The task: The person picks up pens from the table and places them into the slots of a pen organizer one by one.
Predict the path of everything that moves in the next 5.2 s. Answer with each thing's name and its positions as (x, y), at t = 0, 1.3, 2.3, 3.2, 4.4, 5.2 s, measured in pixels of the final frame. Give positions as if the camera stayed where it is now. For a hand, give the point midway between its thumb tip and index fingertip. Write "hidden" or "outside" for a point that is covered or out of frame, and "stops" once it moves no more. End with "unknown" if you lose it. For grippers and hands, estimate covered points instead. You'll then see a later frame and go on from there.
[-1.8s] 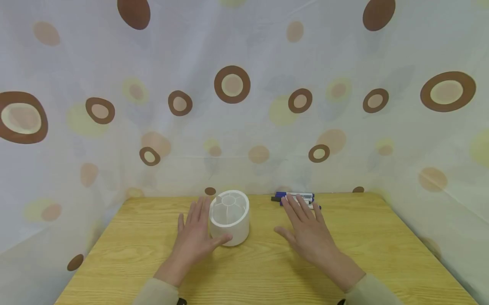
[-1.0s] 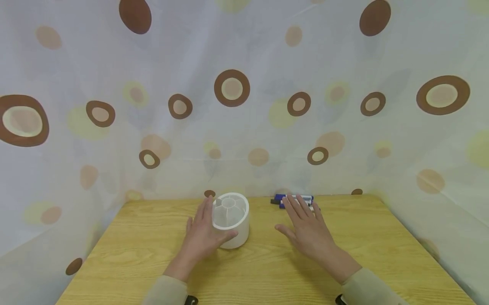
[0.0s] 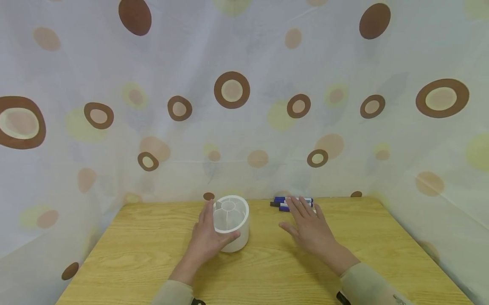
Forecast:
white round pen organizer: (231, 224) (231, 224) (239, 230) (240, 231) (241, 234) (243, 235)
white marker with blue cap: (293, 208) (293, 208) (293, 208) (295, 210) (296, 220) (297, 226)
white marker with black cap: (288, 204) (288, 204) (288, 204) (287, 206) (289, 214) (289, 218)
white marker with blue cap: (293, 201) (293, 201) (293, 201) (290, 203) (291, 211) (291, 215)
white marker with blue cap: (294, 198) (294, 198) (294, 198) (291, 200) (292, 209) (292, 212)
left hand: (232, 213) (234, 215) (239, 220) (241, 221) (243, 224) (244, 225)
right hand: (288, 208) (299, 205) (300, 202) (299, 203) (300, 214) (306, 220)

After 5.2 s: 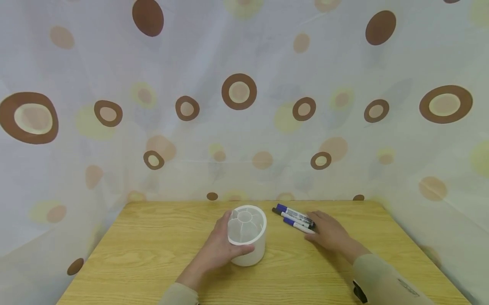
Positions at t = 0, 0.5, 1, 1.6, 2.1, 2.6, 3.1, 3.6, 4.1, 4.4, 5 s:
white marker with blue cap: (301, 227) (303, 228) (304, 228) (303, 228) (302, 218) (298, 206) (285, 196) (272, 192) (264, 196) (260, 197) (254, 200)
right hand: (309, 221) (319, 229) (324, 235) (323, 228) (321, 214) (316, 200) (305, 189) (293, 185) (283, 186) (279, 187) (271, 188)

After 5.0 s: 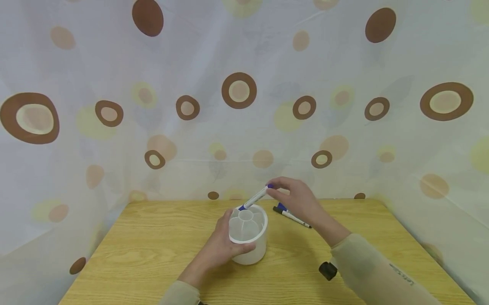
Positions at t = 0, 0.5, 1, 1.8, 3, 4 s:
right hand: (271, 187) (265, 189) (265, 189) (260, 187) (271, 193) (314, 219)

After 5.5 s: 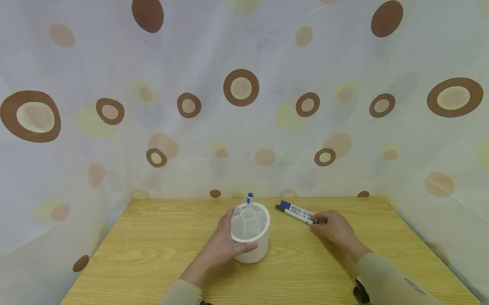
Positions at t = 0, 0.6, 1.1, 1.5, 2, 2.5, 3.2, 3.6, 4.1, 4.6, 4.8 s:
white marker with black cap: (295, 215) (296, 216) (296, 217) (298, 216) (300, 210) (299, 200) (294, 193) (285, 195) (277, 196) (272, 199) (270, 200)
right hand: (314, 221) (313, 223) (314, 223) (317, 217) (319, 206) (318, 194) (314, 183) (307, 184) (297, 185) (290, 187) (288, 189)

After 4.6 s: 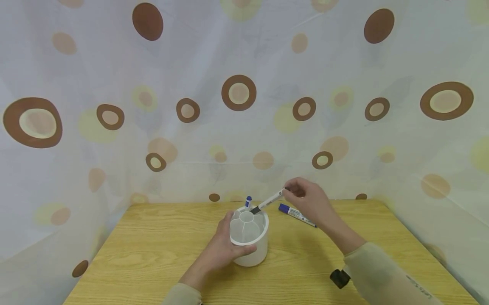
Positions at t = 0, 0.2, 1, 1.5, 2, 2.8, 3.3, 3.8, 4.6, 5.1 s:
white marker with black cap: (269, 201) (268, 202) (267, 206) (261, 210) stops
right hand: (287, 189) (285, 191) (279, 191) (280, 189) (287, 191) (306, 200) (310, 208) (314, 215) (314, 220) (315, 222)

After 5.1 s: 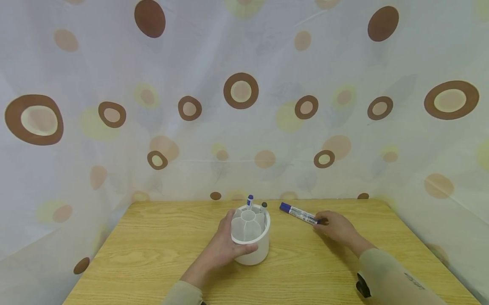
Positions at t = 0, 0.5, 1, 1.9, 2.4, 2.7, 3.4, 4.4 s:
white marker with blue cap: (300, 215) (300, 215) (299, 215) (302, 208) (296, 203) (291, 201) (290, 198) (277, 211)
right hand: (316, 222) (317, 223) (318, 222) (321, 207) (316, 198) (313, 195) (317, 191) (303, 201)

